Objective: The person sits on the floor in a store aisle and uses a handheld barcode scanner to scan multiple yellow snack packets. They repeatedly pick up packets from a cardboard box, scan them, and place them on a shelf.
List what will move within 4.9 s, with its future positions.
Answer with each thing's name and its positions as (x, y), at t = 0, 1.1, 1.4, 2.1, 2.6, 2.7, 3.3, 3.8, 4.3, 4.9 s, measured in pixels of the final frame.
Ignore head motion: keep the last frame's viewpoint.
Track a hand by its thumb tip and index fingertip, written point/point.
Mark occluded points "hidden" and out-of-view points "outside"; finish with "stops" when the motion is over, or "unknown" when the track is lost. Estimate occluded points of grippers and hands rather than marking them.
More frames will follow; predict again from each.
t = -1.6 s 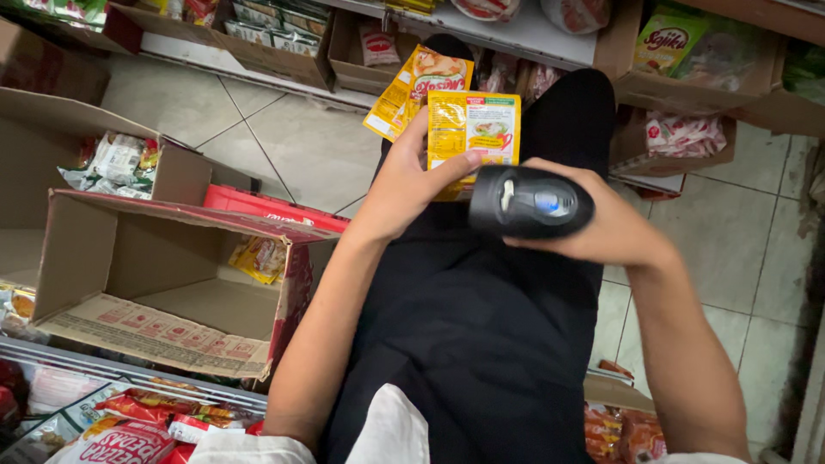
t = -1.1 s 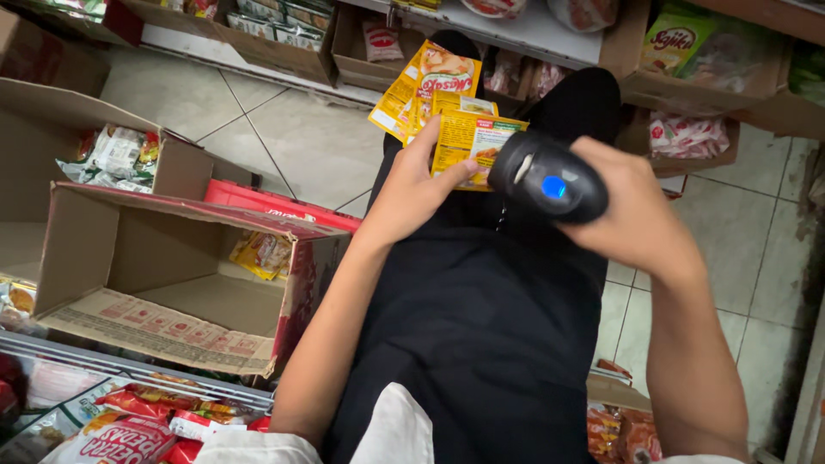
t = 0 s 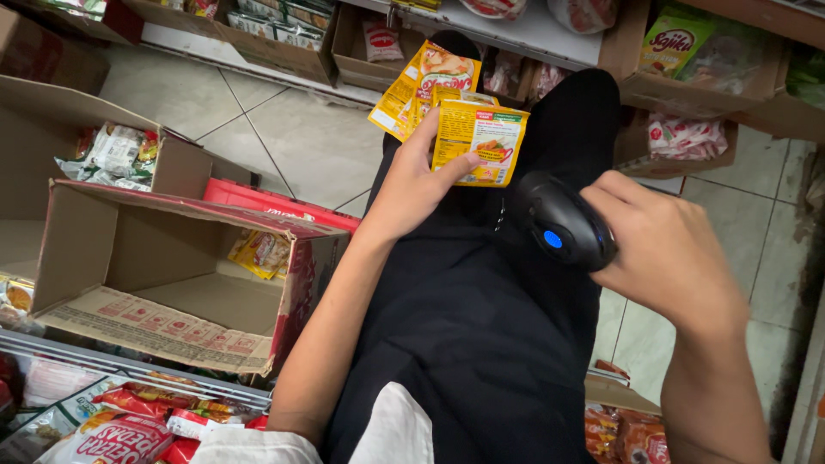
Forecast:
black handheld barcode scanner: (559, 222) (553, 219) (567, 220) (562, 206) (554, 178) (537, 201) (549, 223) (543, 214) (597, 137) (549, 182)
strip of yellow seasoning packets: (462, 129) (475, 134) (473, 134) (481, 110) (462, 128) (460, 124) (455, 122) (459, 120) (478, 125) (462, 142)
left hand: (477, 159)/(471, 113) (485, 162)/(484, 120) (480, 158)/(480, 116) (480, 166)/(471, 85) (478, 165)/(470, 125) (476, 160)/(468, 121) (469, 154)/(459, 113) (472, 153)/(466, 113) (481, 174)/(475, 123) (471, 148)/(467, 113)
right hand: (591, 251)/(582, 208) (585, 261)/(568, 208) (594, 254)/(583, 208) (546, 240)/(544, 188) (552, 213)/(560, 167) (564, 239)/(552, 190) (580, 245)/(576, 211) (555, 244)/(528, 195) (562, 182)/(546, 133) (550, 223)/(556, 172)

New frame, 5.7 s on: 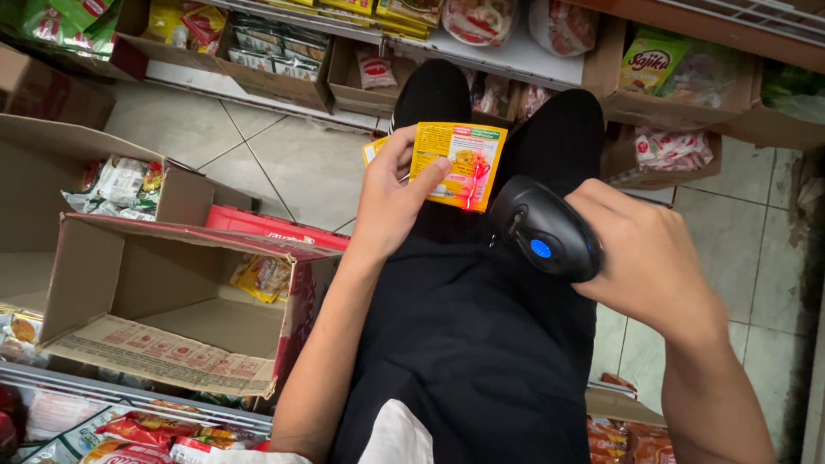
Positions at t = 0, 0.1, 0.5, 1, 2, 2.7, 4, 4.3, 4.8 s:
black handheld barcode scanner: (545, 229) (550, 229) (554, 228) (555, 228) (619, 123) (608, 106) (668, 45) (604, 104) (580, 149)
strip of yellow seasoning packets: (452, 164) (452, 163) (450, 163) (446, 159) (491, 130) (512, 74) (533, 95) (513, 87) (512, 92)
left hand: (445, 163)/(440, 134) (444, 162)/(439, 133) (443, 161)/(437, 132) (440, 160)/(433, 130) (494, 132)/(504, 80) (535, 46)/(545, 1) (537, 77)/(549, 33) (529, 85)/(537, 42) (514, 99)/(531, 43)
right hand: (572, 260)/(560, 213) (573, 260)/(564, 211) (580, 260)/(573, 215) (581, 264)/(570, 215) (565, 169)/(556, 124) (629, 164)/(635, 96) (597, 98)/(606, 60) (589, 149)/(617, 89) (594, 191)/(602, 139)

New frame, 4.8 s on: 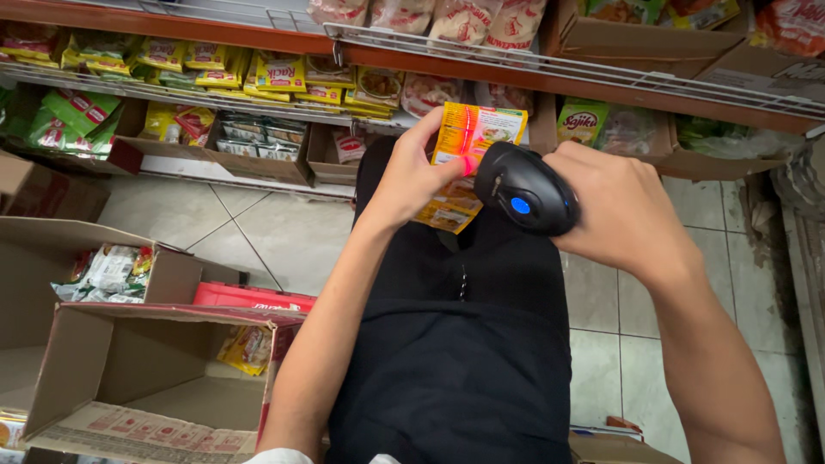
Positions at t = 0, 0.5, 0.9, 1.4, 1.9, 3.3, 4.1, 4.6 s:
black handheld barcode scanner: (526, 188) (542, 188) (553, 188) (542, 192) (549, 142) (556, 197) (522, 187) (557, 129)
strip of yellow seasoning packets: (467, 157) (464, 154) (464, 149) (468, 146) (477, 174) (469, 155) (465, 148) (478, 158)
right hand: (550, 220)/(541, 177) (562, 216)/(557, 175) (571, 215)/(569, 177) (547, 226)/(534, 172) (515, 188)/(515, 156) (575, 225)/(573, 183) (505, 230)/(498, 182) (520, 177)/(521, 150)

